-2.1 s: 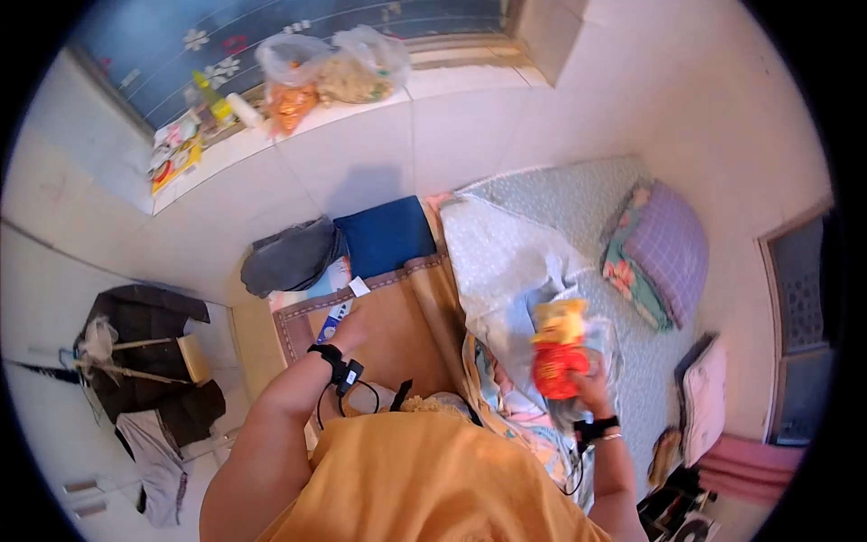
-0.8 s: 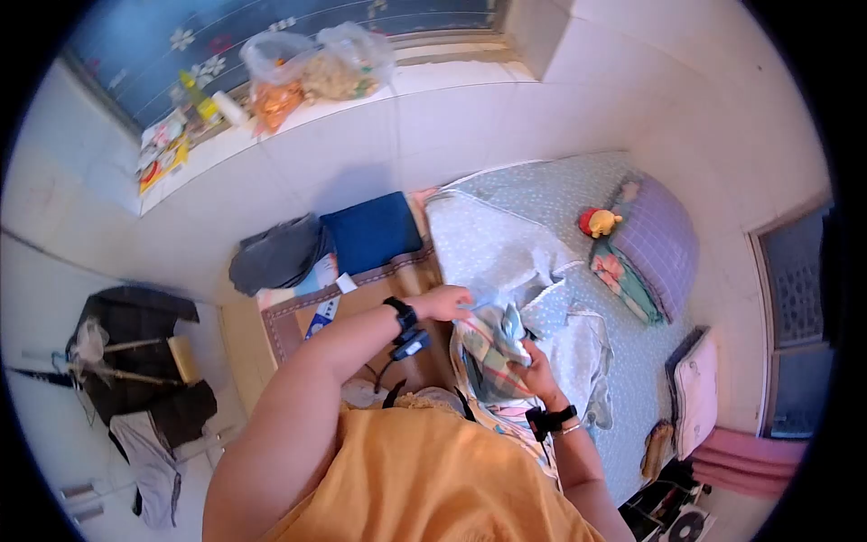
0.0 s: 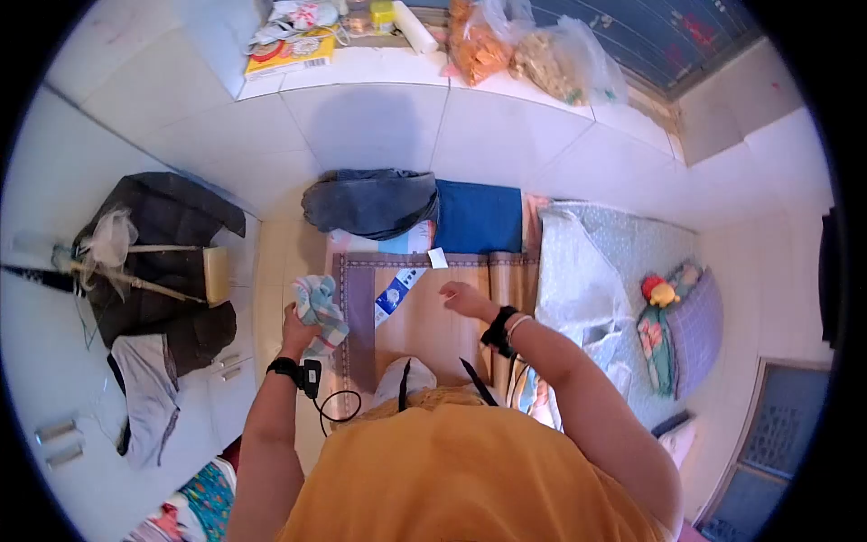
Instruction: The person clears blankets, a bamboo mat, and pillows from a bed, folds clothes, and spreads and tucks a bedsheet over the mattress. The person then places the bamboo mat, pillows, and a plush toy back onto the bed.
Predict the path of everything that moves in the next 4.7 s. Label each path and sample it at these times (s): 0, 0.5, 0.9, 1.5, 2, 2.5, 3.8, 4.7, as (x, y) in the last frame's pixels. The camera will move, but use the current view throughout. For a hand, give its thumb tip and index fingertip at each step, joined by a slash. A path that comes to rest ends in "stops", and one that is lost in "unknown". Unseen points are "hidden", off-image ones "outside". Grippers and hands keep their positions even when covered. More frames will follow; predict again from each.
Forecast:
teal and white plaid cloth: (320, 312) (376, 282) (403, 284) (403, 284) (403, 284) (403, 284) (417, 243) (356, 218)
folded gray trousers: (370, 202) (370, 202) (374, 201) (377, 191) (367, 229) (317, 240) (315, 229) (303, 227)
folded dark blue cloth: (478, 217) (478, 217) (469, 210) (469, 210) (477, 201) (384, 199) (369, 226) (386, 200)
left hand: (318, 327)/(303, 307) (381, 286)/(364, 271) (362, 215)/(366, 229) (363, 190)/(367, 189) (364, 237)/(366, 235) (367, 255)/(373, 251) (365, 249)/(374, 256) (345, 241)/(358, 232)
right hand: (452, 301)/(451, 293) (510, 262)/(511, 259) (509, 219)/(514, 219) (500, 215)/(499, 217) (530, 211)/(526, 211) (436, 207)/(427, 208) (438, 244)/(432, 238) (374, 241)/(367, 211)

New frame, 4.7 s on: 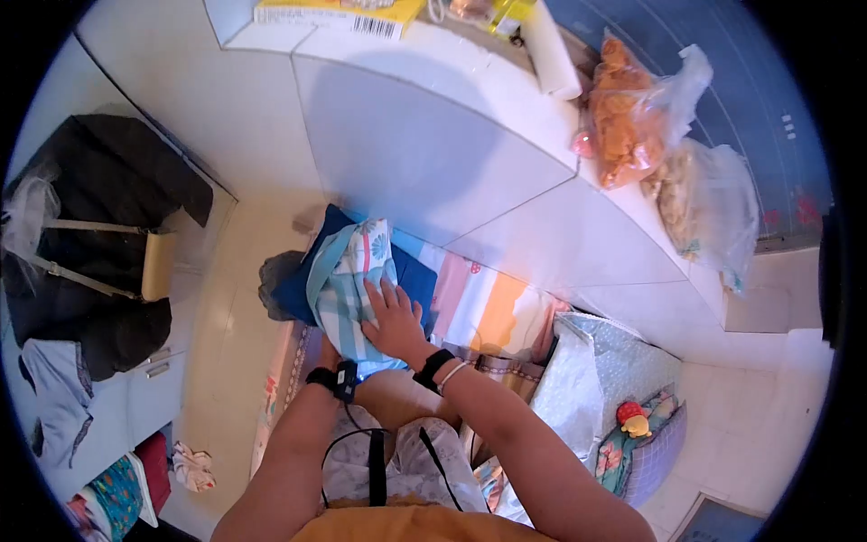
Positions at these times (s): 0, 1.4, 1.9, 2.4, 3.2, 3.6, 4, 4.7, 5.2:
teal and white plaid cloth: (352, 287) (315, 406) (299, 404) (174, 501) hidden hidden hidden hidden hidden
folded dark blue cloth: (400, 278) (366, 298) (312, 319) (154, 401) hidden hidden hidden hidden hidden
right hand: (367, 331)/(370, 288) (393, 265)/(361, 287) (335, 298)/(334, 319) (263, 299)/(218, 292) unknown

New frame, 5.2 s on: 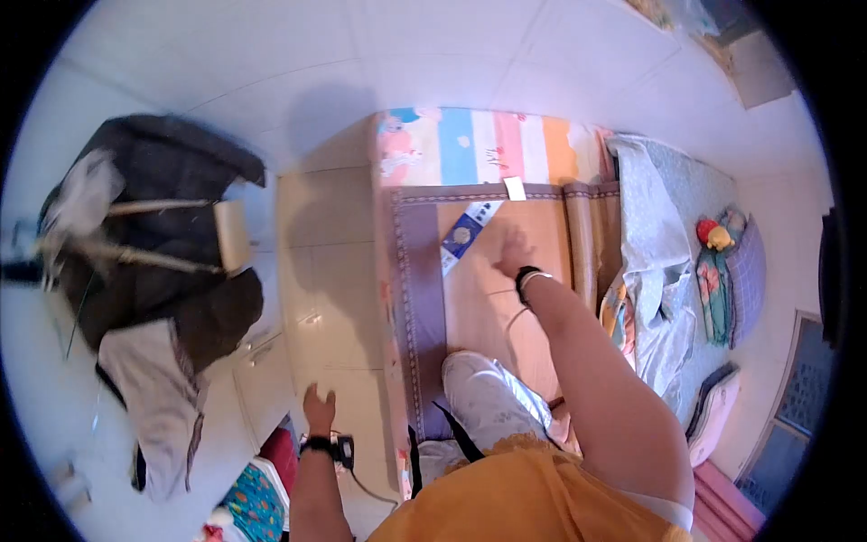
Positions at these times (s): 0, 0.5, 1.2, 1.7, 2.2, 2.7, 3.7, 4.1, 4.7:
bamboo mat: (494, 291) (502, 270) (513, 301) (565, 362) (584, 398) (570, 397) (538, 460) (530, 471) (523, 482)
pastel cartoon bedsheet: (488, 146) (488, 146) (488, 146) (606, 340) (636, 318) (540, 365) stops
left hand: (338, 377)/(316, 365) (427, 230)/(371, 236) (405, 226)/(384, 243) (459, 233)/(455, 218) (621, 379)/(644, 378) (609, 389)/(617, 375) (563, 457)/(578, 445) (540, 467)/(553, 462) (541, 453)/(555, 450)
right hand: (497, 265)/(513, 224) (507, 263)/(545, 232) (579, 291)/(588, 288) (621, 387)/(637, 386) (655, 408)/(656, 410) (581, 438)/(587, 436) (542, 497)/(555, 488) (537, 512)/(552, 503) (525, 508)/(538, 500)

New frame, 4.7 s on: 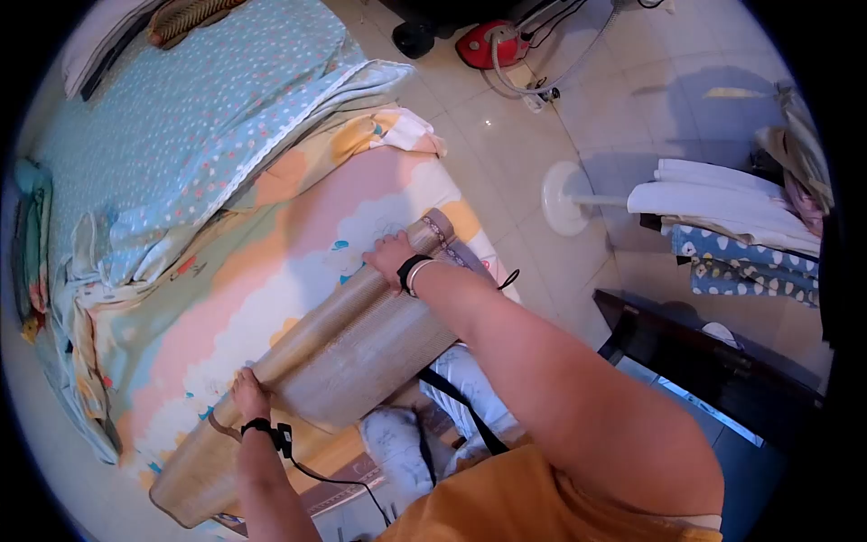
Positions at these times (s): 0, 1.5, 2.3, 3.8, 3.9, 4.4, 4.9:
bamboo mat: (332, 366) (257, 414) (264, 437) (263, 419) (267, 424) (285, 441) (334, 448)
left hand: (268, 395)/(252, 375) (282, 334)/(231, 342) (291, 334)/(265, 376) (291, 322)/(272, 377) (292, 324)/(275, 380) (286, 349)/(280, 392) (391, 421)/(389, 443)
right hand: (395, 292)/(372, 260) (389, 287)/(368, 260) (390, 291)/(371, 258) (261, 169)/(202, 182) (262, 168)/(205, 180) (265, 164)/(210, 174) (261, 167)/(209, 174)

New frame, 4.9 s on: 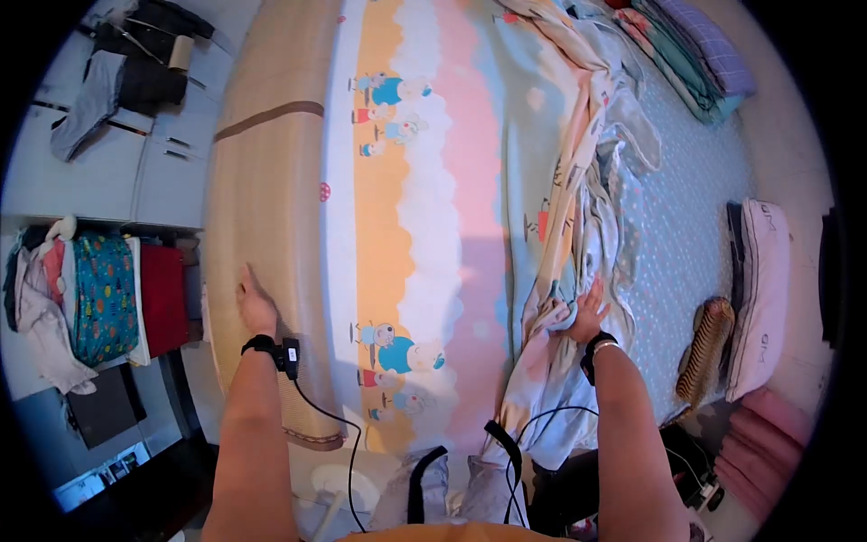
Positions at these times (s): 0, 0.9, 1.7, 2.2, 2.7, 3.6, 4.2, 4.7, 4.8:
bamboo mat: (271, 217) (270, 223) (233, 272) stops
pastel cartoon bedsheet: (454, 217) (455, 218) (428, 234) (413, 214) (348, 218) (384, 223) (330, 207) (322, 226) (328, 215)
left hand: (261, 286)/(241, 267) (287, 305)/(260, 289) (336, 383)/(334, 364) (323, 391)/(343, 383) (251, 398)/(261, 383) (310, 379)/(301, 361) (320, 381)/(316, 363) (308, 414)/(294, 388) (306, 396)/(286, 370)
right hand: (547, 334)/(579, 285) (505, 299)/(518, 287) (455, 334)/(453, 326) (384, 439)/(365, 417) (389, 484)/(386, 479) (303, 174)/(302, 172) (290, 245)/(298, 227) (332, 439)/(341, 409) (346, 444)/(353, 413)

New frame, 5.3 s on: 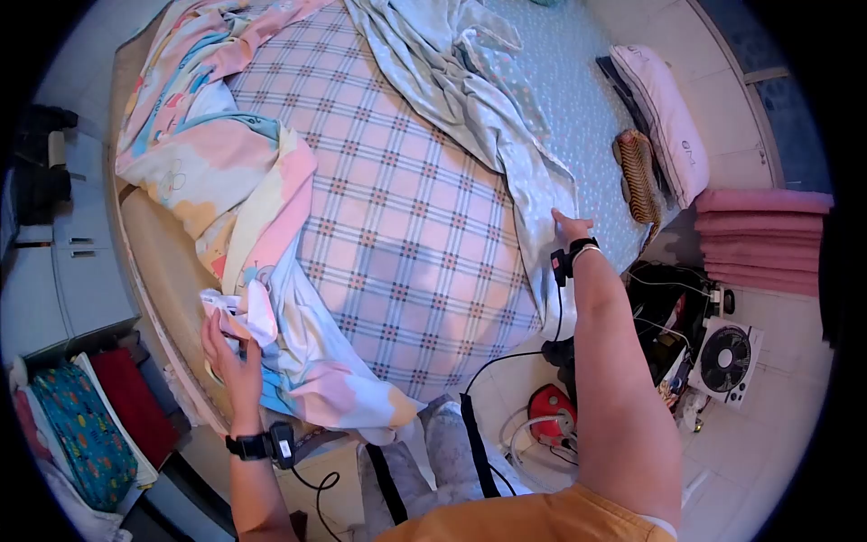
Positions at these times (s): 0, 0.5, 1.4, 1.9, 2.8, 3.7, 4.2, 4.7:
bamboo mat: (165, 264) (165, 264) (165, 264) (165, 264) (165, 264) (89, 76) (115, 64) (101, 87)
pastel cartoon bedsheet: (237, 196) (224, 199) (210, 237) (143, 188) (128, 113) (139, 92) (160, 79) (156, 79)
light blue dotted bedsheet: (535, 135) (507, 170) (345, 200) (312, 256) (478, 116) stops
left hand: (251, 336)/(216, 308) (254, 338)/(218, 316) (268, 404)/(251, 394) (215, 475)/(210, 466) (117, 277)/(119, 272) (112, 114)/(104, 121) (113, 104)/(121, 118) (107, 117)/(118, 127)
right hand: (553, 215)/(573, 223) (431, 342)/(429, 325) (310, 400)/(294, 401) (280, 409)/(276, 394) (179, 190)/(184, 153) (136, 181)/(146, 162) (170, 103)/(199, 83) (119, 166)/(130, 159)

